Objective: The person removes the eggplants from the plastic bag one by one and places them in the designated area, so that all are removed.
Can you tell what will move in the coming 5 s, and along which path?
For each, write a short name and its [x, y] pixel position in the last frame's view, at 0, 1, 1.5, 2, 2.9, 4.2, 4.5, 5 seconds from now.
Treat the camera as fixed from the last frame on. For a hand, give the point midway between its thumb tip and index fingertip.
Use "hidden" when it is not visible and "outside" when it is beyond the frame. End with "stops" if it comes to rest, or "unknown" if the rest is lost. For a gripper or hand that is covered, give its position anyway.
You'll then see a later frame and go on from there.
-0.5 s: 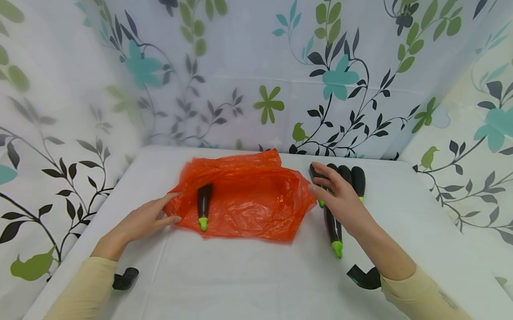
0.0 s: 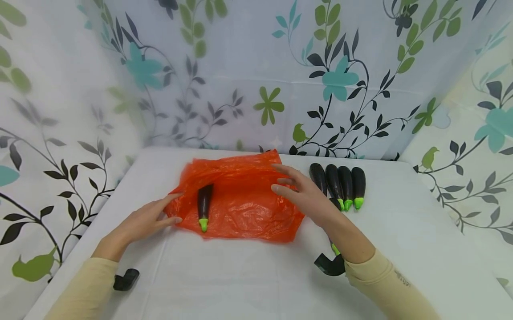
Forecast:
dark purple eggplant with green stem: [204, 205] [204, 205] [204, 205] [204, 206] [203, 207] [215, 204] [224, 206] [244, 207]
right hand: [268, 176] [205, 198] [197, 201] [194, 204] [192, 208] [206, 205] [216, 209] [236, 207]

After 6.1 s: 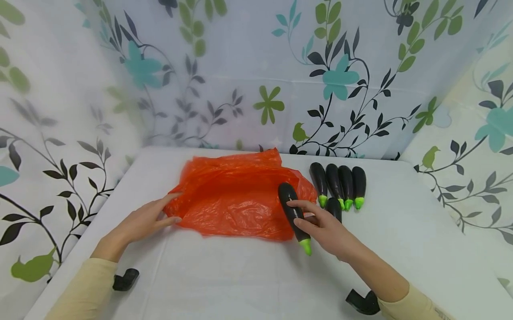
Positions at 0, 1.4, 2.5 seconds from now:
dark purple eggplant with green stem: [294, 216] [355, 219] [352, 233]
right hand: [287, 212] [345, 211] [341, 227]

